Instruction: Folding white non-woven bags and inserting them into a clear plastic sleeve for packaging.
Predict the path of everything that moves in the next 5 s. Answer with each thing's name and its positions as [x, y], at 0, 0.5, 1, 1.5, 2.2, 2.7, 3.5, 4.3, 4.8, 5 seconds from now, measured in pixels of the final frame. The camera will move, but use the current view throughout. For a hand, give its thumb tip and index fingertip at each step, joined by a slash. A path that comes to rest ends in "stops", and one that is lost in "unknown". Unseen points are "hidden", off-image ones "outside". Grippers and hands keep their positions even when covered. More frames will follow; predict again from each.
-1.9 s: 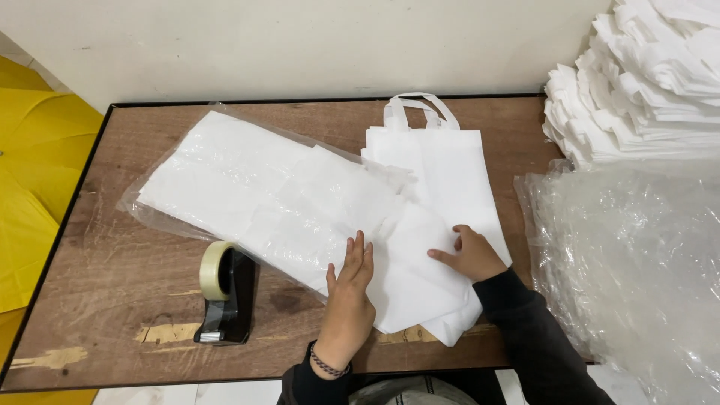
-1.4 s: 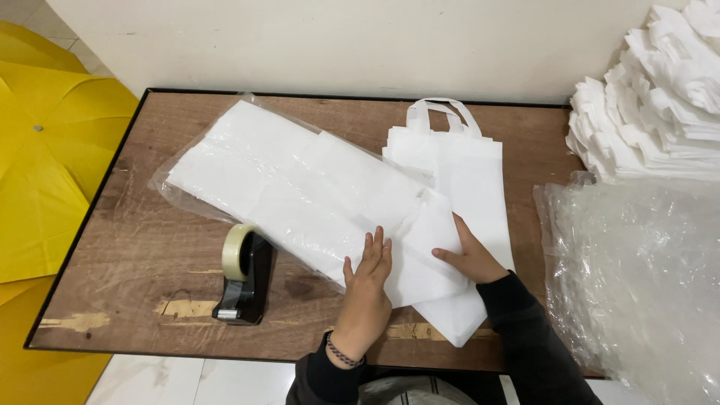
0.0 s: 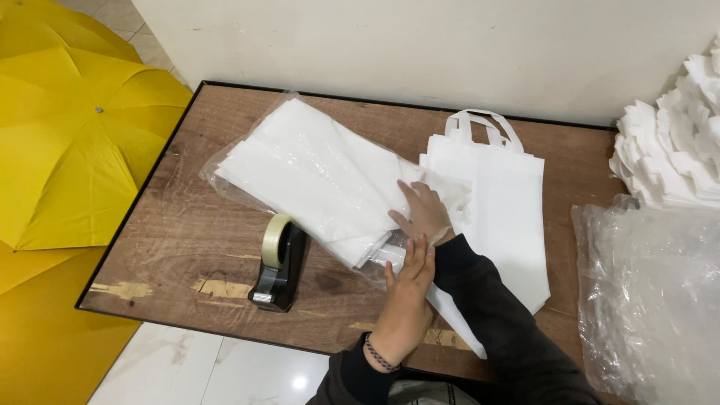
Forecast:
clear plastic sleeve of white bags: [321, 183] [321, 181] [322, 166] [326, 167] [330, 166] [331, 168] [328, 170] stops
white non-woven bag: [343, 197] [338, 190] [330, 169] [324, 170] [314, 168] stops
white non-woven bag: [493, 225] [493, 225] [493, 225] [493, 225] [491, 242] [535, 258] [474, 305] [476, 304] [482, 306] [460, 308]
left hand: [409, 303]/[434, 246] [413, 303]/[435, 246] [390, 292]/[410, 235] [384, 286]/[401, 232] [378, 283]/[392, 235] [378, 282]/[395, 234] [383, 279]/[397, 229] stops
right hand: [389, 214]/[399, 184] [400, 219]/[374, 200] [400, 195]/[376, 180] [375, 236]/[369, 201] [523, 280]/[562, 271] [588, 309]/[596, 284] [536, 338]/[538, 301] [524, 290]/[526, 263] [522, 306]/[523, 278] [499, 293]/[497, 265]

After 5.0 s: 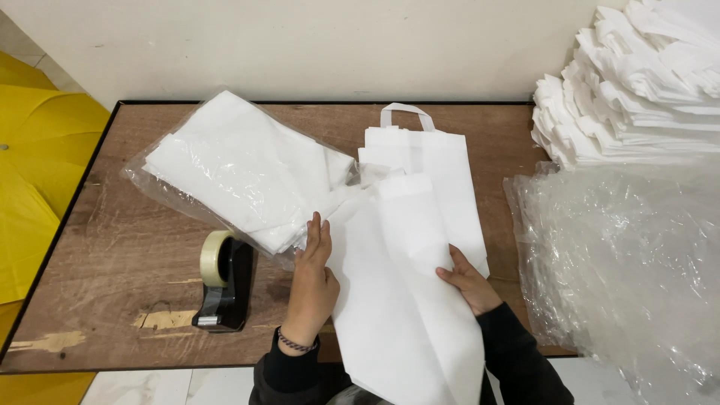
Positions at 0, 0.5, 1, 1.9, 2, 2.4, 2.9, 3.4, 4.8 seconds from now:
clear plastic sleeve of white bags: [242, 178] [239, 180] [238, 179] [235, 180] [236, 181] [233, 181] stops
white non-woven bag: [403, 290] [380, 292] [380, 290] [378, 283] [378, 282] [368, 271] [356, 271] [353, 253] [358, 242]
right hand: [439, 269]/[437, 243] [412, 268]/[410, 243] [408, 254]/[403, 224] [381, 239]/[378, 223] [378, 237]/[371, 226] [364, 203]/[356, 194] [327, 221]/[322, 191] [319, 178]/[330, 164] [411, 262]/[436, 247]

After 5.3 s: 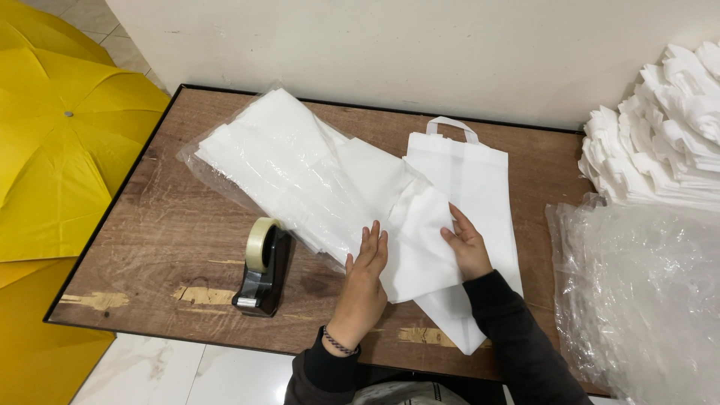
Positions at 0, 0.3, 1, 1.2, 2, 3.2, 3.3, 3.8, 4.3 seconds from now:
clear plastic sleeve of white bags: [295, 180] [298, 180] [309, 178] [308, 177] [300, 181] [315, 166] [312, 168] [314, 162] [303, 169]
white non-woven bag: [388, 225] [390, 228] [360, 207] [364, 210] [328, 196] [351, 146] [330, 163] [320, 158] [310, 156]
left hand: [363, 287]/[387, 232] [367, 278]/[387, 230] [369, 287]/[395, 229] [370, 281]/[394, 227] [377, 294]/[401, 239] [381, 282]/[396, 260] [385, 285]/[398, 264] [397, 282]/[404, 257] [372, 296]/[394, 250]
right hand: [444, 231]/[451, 206] [445, 236]/[451, 228] [420, 221]/[430, 202] [420, 233]/[442, 214] [306, 194]/[300, 175] [285, 176]/[286, 147] [269, 181]/[267, 156] [261, 185]/[258, 162] [279, 185]/[275, 160]

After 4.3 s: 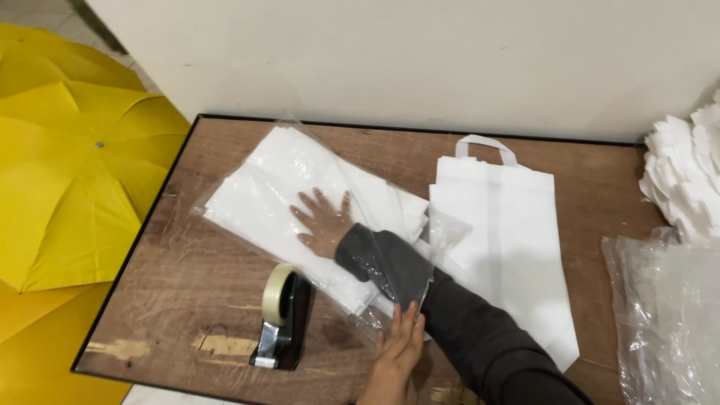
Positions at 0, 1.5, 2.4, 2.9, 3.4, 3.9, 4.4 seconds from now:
clear plastic sleeve of white bags: [321, 223] [309, 242] [336, 241] [337, 248] [338, 249] [338, 237] [346, 244]
white non-woven bag: [326, 219] [329, 214] [311, 210] stops
white non-woven bag: [501, 253] [501, 253] [501, 253] [505, 277] [536, 309] [540, 384] [476, 373]
left hand: [401, 370]/[425, 318] [401, 389]/[421, 326] [408, 369]/[427, 311] [410, 371]/[427, 315] [412, 356]/[429, 310] [402, 331]/[423, 287] [409, 342]/[449, 284]
right hand: [296, 236]/[291, 206] [303, 256]/[306, 231] [526, 286]/[535, 274] [552, 309]/[587, 291] [613, 340]/[619, 306] outside/[640, 391] [536, 391]/[522, 349]

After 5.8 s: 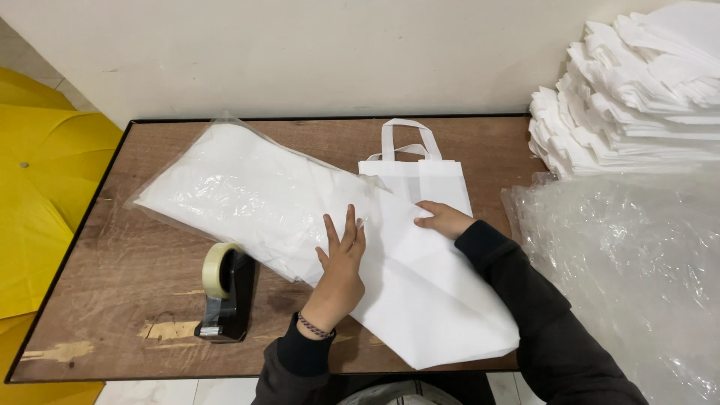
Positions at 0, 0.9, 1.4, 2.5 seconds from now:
white non-woven bag: [411, 276] [409, 266] [402, 279] [346, 257]
right hand: [413, 220]/[410, 210] [413, 217]/[408, 220] [394, 214]/[390, 210] [299, 246]/[305, 217]

